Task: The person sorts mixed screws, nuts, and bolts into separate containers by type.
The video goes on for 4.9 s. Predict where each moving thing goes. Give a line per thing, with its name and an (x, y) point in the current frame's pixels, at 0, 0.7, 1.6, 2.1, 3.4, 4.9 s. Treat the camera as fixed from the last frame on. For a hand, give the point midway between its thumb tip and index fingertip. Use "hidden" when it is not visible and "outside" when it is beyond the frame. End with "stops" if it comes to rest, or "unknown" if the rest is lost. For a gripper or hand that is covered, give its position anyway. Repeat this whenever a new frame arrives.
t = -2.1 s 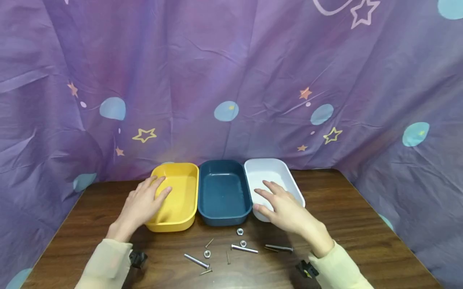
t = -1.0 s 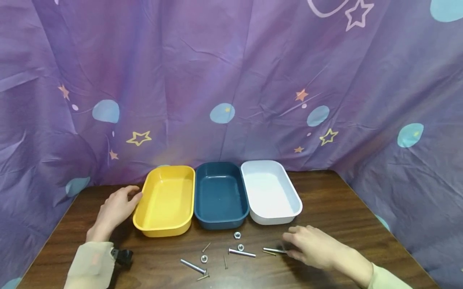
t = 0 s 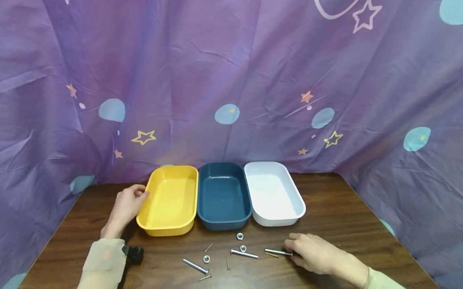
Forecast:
long silver bolt: (279, 252) (274, 245) (223, 222) (192, 198) (172, 190) (174, 196)
thin brass screw: (272, 255) (272, 268) (266, 275) stops
right hand: (297, 255) (291, 244) (241, 220) (211, 195) (188, 190) (184, 196)

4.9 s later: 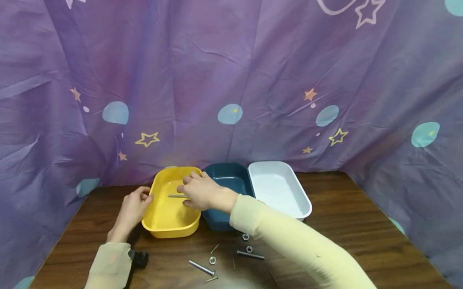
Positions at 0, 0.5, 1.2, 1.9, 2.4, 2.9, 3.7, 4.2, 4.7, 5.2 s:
long silver bolt: (250, 254) (250, 254) (250, 254) (250, 254) (250, 255) (250, 254) (249, 251) (246, 250) (230, 234) (208, 222)
right hand: (188, 197) (203, 205) (229, 225) (257, 246) (263, 252) (265, 255) (263, 248) (261, 245) (246, 231) (224, 219)

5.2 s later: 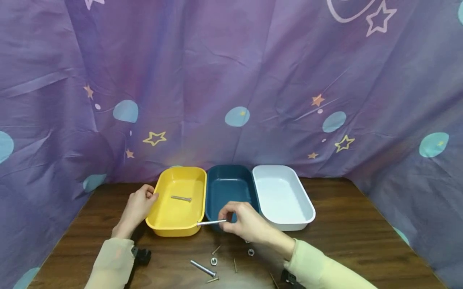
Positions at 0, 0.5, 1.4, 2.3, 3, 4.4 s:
long silver bolt: (212, 222) (184, 212) (177, 198) (182, 203) stops
right hand: (228, 220) (201, 212) (192, 198) (191, 186) (201, 200) (219, 267)

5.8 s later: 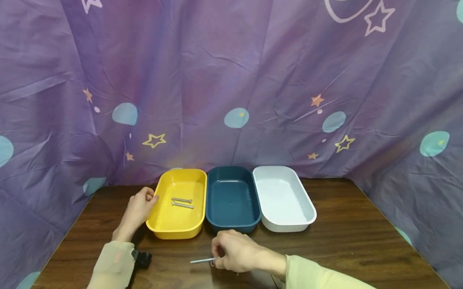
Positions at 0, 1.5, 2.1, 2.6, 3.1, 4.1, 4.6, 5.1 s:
long silver bolt: (205, 260) (176, 207) (174, 204) (180, 209) stops
right hand: (225, 258) (194, 207) (190, 202) (188, 200) (189, 197) (220, 180) (257, 175) (296, 176)

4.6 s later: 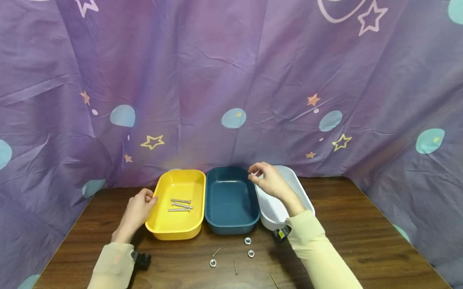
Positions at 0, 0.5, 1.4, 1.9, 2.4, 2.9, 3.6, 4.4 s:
left hand: (164, 196) (163, 195) (162, 191) (170, 189) (205, 231) (218, 283) outside (216, 287)
right hand: (255, 174) (294, 176) (307, 188) stops

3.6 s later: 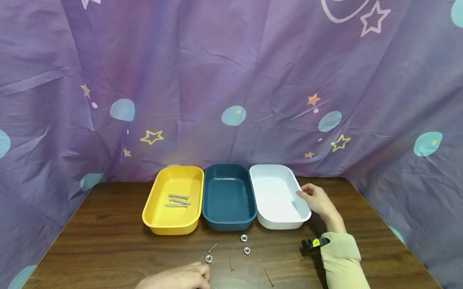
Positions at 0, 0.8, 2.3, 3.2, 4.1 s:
thin brass screw: hidden (210, 286) (229, 197) (229, 187) hidden
left hand: outside (212, 282) (233, 195) (233, 185) (239, 186)

